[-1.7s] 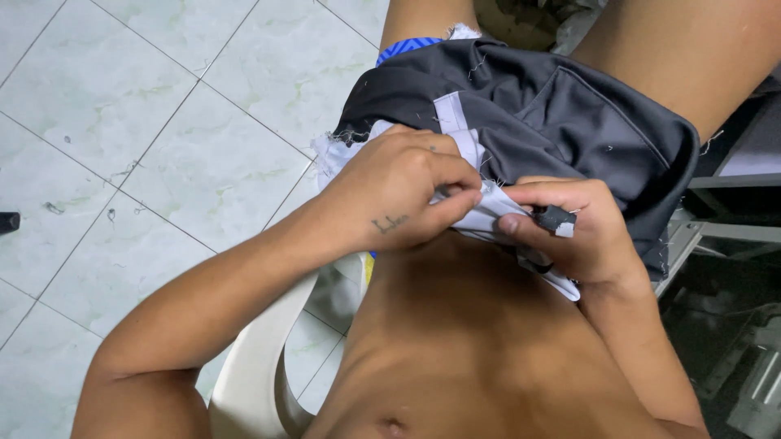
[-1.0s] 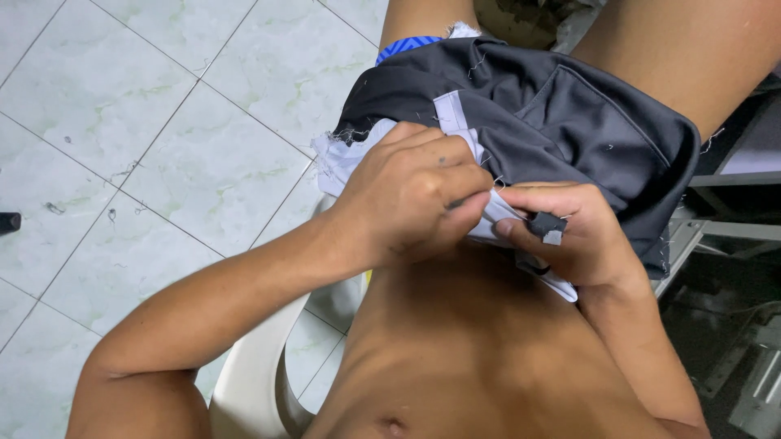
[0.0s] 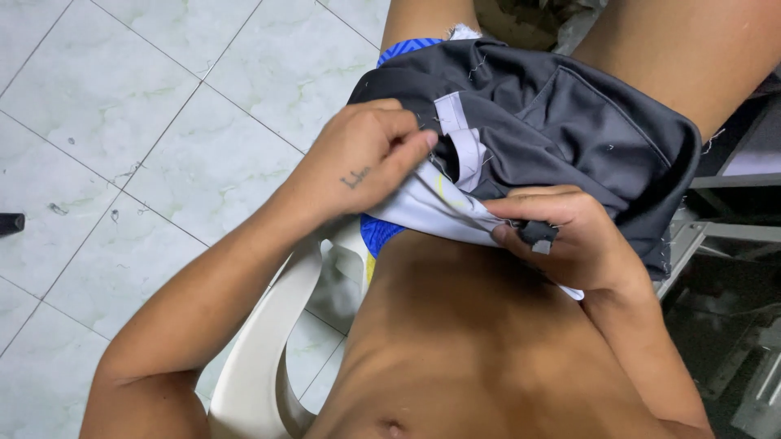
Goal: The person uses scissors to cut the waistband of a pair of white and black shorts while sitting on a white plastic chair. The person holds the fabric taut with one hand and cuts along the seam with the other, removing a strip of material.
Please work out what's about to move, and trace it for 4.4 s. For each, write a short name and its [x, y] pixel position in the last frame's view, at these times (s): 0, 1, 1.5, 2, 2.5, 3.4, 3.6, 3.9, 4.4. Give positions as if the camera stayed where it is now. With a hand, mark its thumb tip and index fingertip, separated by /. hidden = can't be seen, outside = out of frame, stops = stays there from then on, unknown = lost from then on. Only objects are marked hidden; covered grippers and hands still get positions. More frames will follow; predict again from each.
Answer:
small black thread snips: [537, 233] [542, 225] [537, 230] [556, 215] [569, 214] [553, 211] [563, 208] stops
left hand: [430, 146]/[422, 157] [443, 227]/[445, 218] [465, 198]/[455, 211] [407, 137]/[398, 150] [488, 200]/[503, 192] [469, 185]/[467, 190] [429, 143]/[393, 164] [503, 208]/[532, 184] [454, 174]/[457, 156]
right hand: [491, 229]/[478, 216] [485, 237]/[483, 219] [485, 226]/[484, 229] [509, 211]/[497, 211] [524, 211]/[502, 210] [503, 213]/[503, 213] [513, 207]/[507, 205] [511, 208]/[496, 205] [508, 207]/[508, 205]

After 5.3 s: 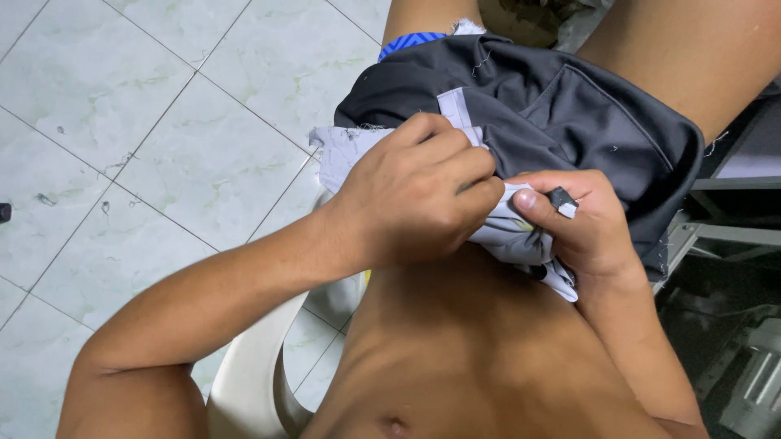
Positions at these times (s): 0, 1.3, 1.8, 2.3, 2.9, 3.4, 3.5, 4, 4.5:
left hand: [479, 171]/[467, 198] [481, 182]/[463, 206] [461, 190]/[453, 197] [490, 187]/[469, 194] [464, 187]/[448, 194] [407, 155]/[391, 156] [380, 145]/[370, 142] [484, 200]/[503, 178] [469, 191]/[472, 197]
right hand: [514, 196]/[497, 194] [509, 200]/[494, 199] [511, 200]/[496, 198] [513, 200]/[497, 199] [514, 199]/[499, 206] [521, 194]/[513, 208] [526, 196]/[515, 202] [509, 228]/[529, 220] [507, 206]/[508, 196]

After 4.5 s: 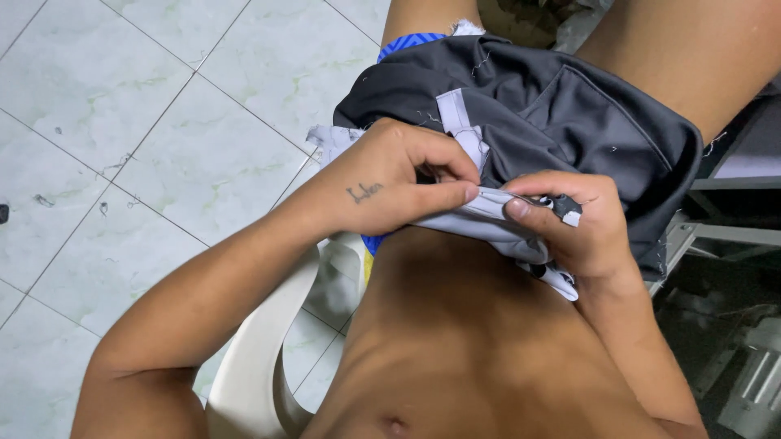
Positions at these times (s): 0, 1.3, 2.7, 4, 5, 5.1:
small black thread snips: [565, 209] [561, 211] [570, 203] [570, 199] [622, 179] [628, 177]
left hand: [471, 192]/[474, 199] [467, 172]/[475, 175] [503, 205]/[498, 203] [436, 138]/[411, 157] [469, 184]/[470, 190] [462, 180]/[458, 190]
right hand: [508, 208]/[508, 197] [509, 203]/[500, 194] [510, 201]/[539, 197] [510, 202]/[539, 199] [578, 166]/[574, 165] [603, 156]/[595, 153]

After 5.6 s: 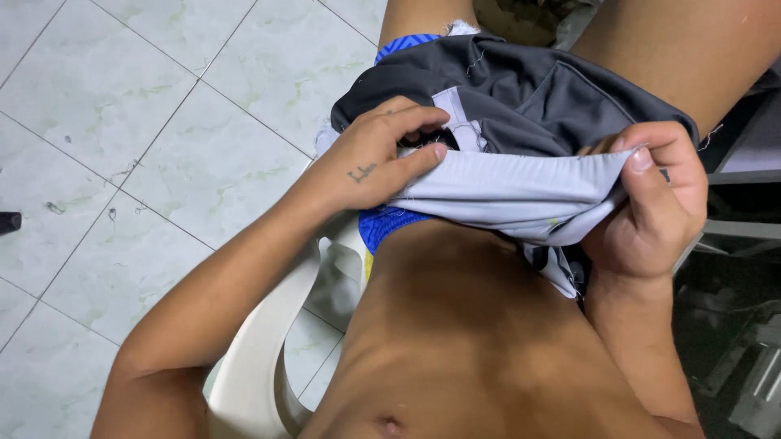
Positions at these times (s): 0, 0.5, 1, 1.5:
left hand: [442, 154]/[451, 121] [381, 133]/[384, 141] [186, 154]/[187, 167] [374, 155]/[377, 155]
right hand: [636, 156]/[619, 156] [639, 163]/[619, 168] [649, 169]/[628, 174] [652, 171]/[633, 171]

